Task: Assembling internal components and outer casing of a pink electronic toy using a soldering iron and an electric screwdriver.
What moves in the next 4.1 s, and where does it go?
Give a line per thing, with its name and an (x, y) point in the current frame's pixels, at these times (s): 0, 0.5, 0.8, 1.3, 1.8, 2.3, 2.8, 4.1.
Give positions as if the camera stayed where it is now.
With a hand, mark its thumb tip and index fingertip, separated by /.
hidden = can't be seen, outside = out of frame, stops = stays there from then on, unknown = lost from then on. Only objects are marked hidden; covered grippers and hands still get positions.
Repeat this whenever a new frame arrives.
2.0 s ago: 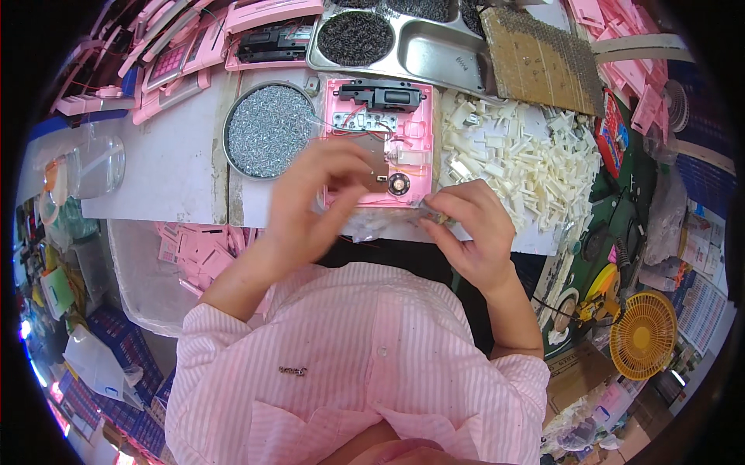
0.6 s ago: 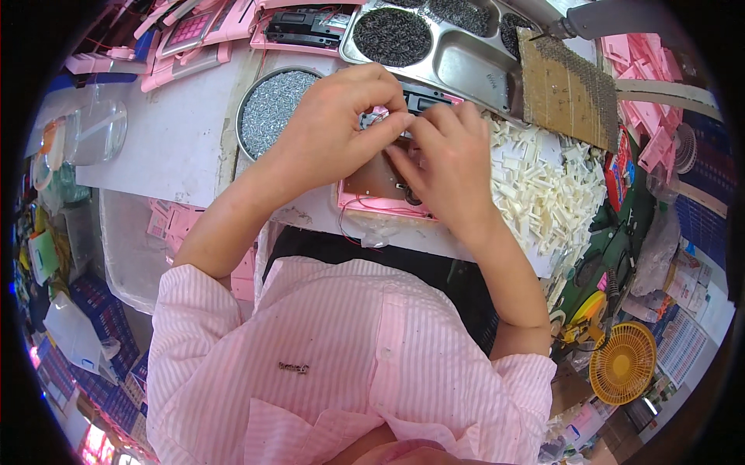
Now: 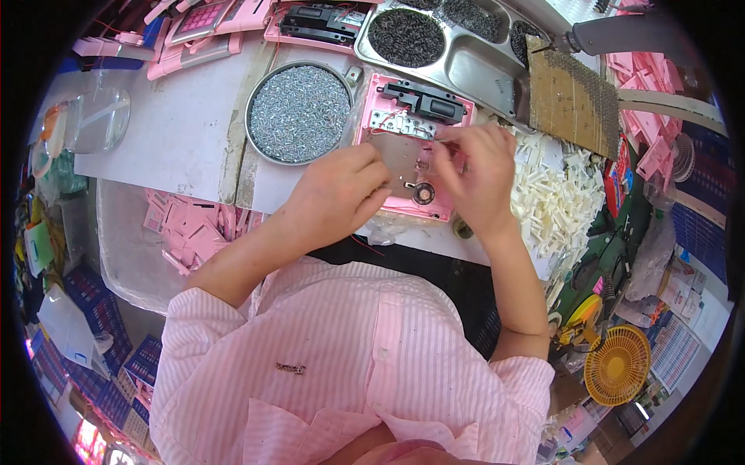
small round green flux cup: (463, 228) (463, 228) (463, 228) (463, 228) (510, 241) (470, 238) (468, 231) (468, 231)
thin red and green wires: hidden hidden (375, 116) hidden hidden hidden hidden (358, 122)
small shiny metal plate: hidden hidden hidden hidden (489, 253) (489, 253) (514, 241) (499, 206)
left hand: (382, 188)/(386, 175) (405, 134)/(403, 126) (365, 113)/(370, 100) (437, 143)/(437, 141) (425, 133)/(429, 131) (432, 155)/(434, 151) (432, 162)/(431, 157) (441, 150)/(442, 138)
right hand: (437, 145)/(444, 143) (455, 149)/(460, 139) (435, 139)/(441, 129) (479, 181)/(498, 157) (502, 250)/(527, 233) (460, 247)/(484, 227) (502, 243)/(522, 231) (530, 263)/(543, 259)

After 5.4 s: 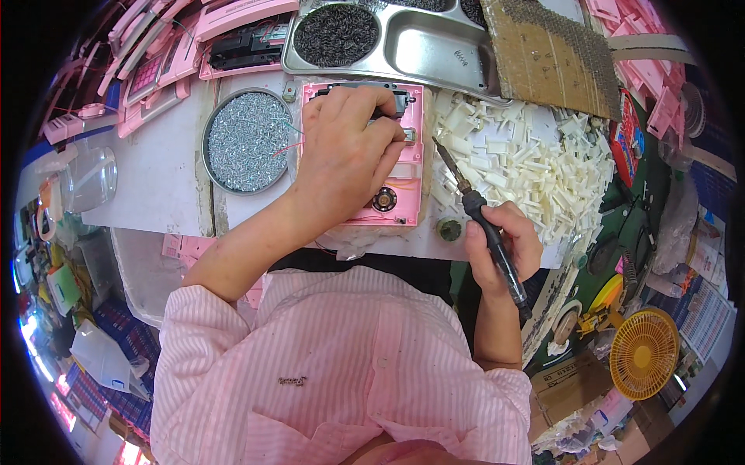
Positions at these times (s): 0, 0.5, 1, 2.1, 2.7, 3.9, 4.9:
black soldering iron: (480, 215) (474, 215) (463, 213) (479, 216) (469, 205) (475, 205) (499, 210)
thin red and green wires: (289, 142) (289, 142) (290, 141) (288, 143) (292, 142) (292, 142) (321, 130)
left hand: (395, 149)/(394, 136) (396, 148)/(394, 135) (396, 147)/(395, 134) (398, 146)/(395, 133) (402, 140)/(398, 131) (403, 139)/(397, 128) (316, 160)/(307, 142)
right hand: (464, 222)/(487, 210) (459, 222)/(479, 209) (448, 220)/(466, 208) (464, 224)/(484, 211) (452, 212)/(472, 198) (459, 211)/(478, 198) (484, 217)/(506, 205)

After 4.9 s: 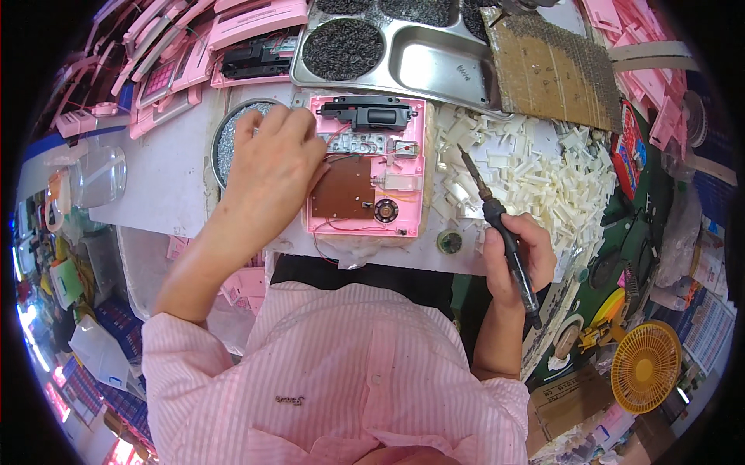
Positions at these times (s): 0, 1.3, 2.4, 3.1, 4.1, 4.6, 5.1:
black soldering iron: (499, 223) (416, 124) (459, 200) (442, 195) (440, 191) (443, 198) (464, 212)
thin red and green wires: (327, 142) (377, 152) (375, 132) (375, 130) (375, 131) (374, 132) (368, 134)
left hand: (322, 170)/(314, 153) (375, 159)/(369, 155) (369, 139)/(356, 135) stops
right hand: (484, 230)/(506, 218) (385, 149)/(403, 96) (442, 206)/(465, 186) (427, 202)/(441, 185) (427, 196)/(438, 180) (429, 204)/(443, 186) (448, 218)/(467, 202)

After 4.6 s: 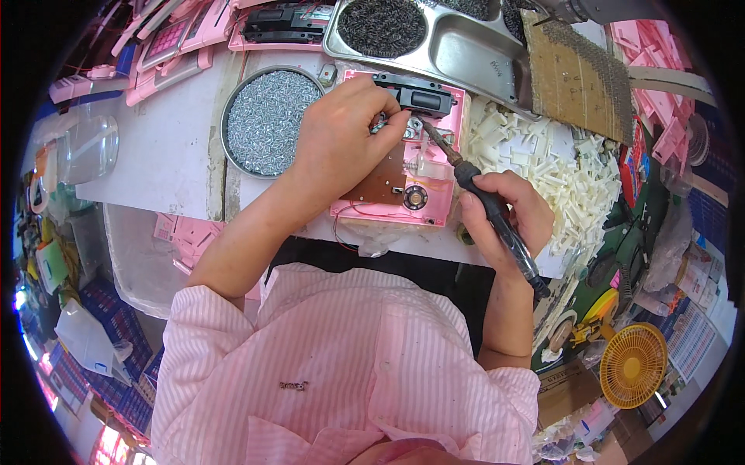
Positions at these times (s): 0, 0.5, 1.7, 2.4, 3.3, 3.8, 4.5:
black soldering iron: (478, 191) (495, 206) (545, 237) (550, 232) (491, 256) (485, 251) (493, 256)
thin red and green wires: (410, 115) (403, 116) (378, 115) stops
left hand: (402, 115)/(388, 113) (401, 117)/(386, 117) (418, 183)/(428, 172) (419, 181)/(425, 174) (418, 185)/(418, 177) (411, 185)/(419, 178) (403, 193)/(417, 186)
right hand: (462, 194)/(481, 179) (478, 210)/(500, 197) (528, 237)/(553, 229) (531, 231)/(558, 221) (480, 259)/(493, 248) (471, 253)/(483, 241) (479, 262)/(495, 248)

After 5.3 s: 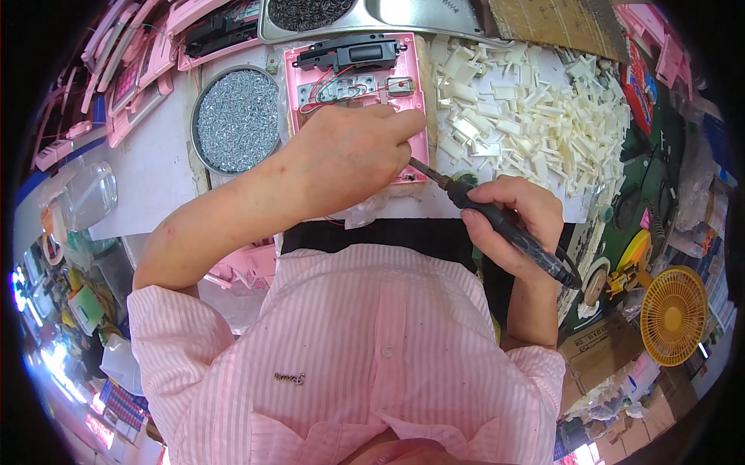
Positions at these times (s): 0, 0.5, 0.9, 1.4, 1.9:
black soldering iron: (480, 209) (574, 236) (656, 297) hidden hidden
left hand: (383, 164)/(389, 152) (380, 162)/(382, 154) (367, 152)/(378, 145) (363, 129)/(378, 115) (354, 121)/(371, 104)
right hand: (465, 216)/(474, 196) (566, 233)/(578, 219) (662, 293)/(661, 294) (634, 258)/(628, 235) (394, 169)/(409, 140)

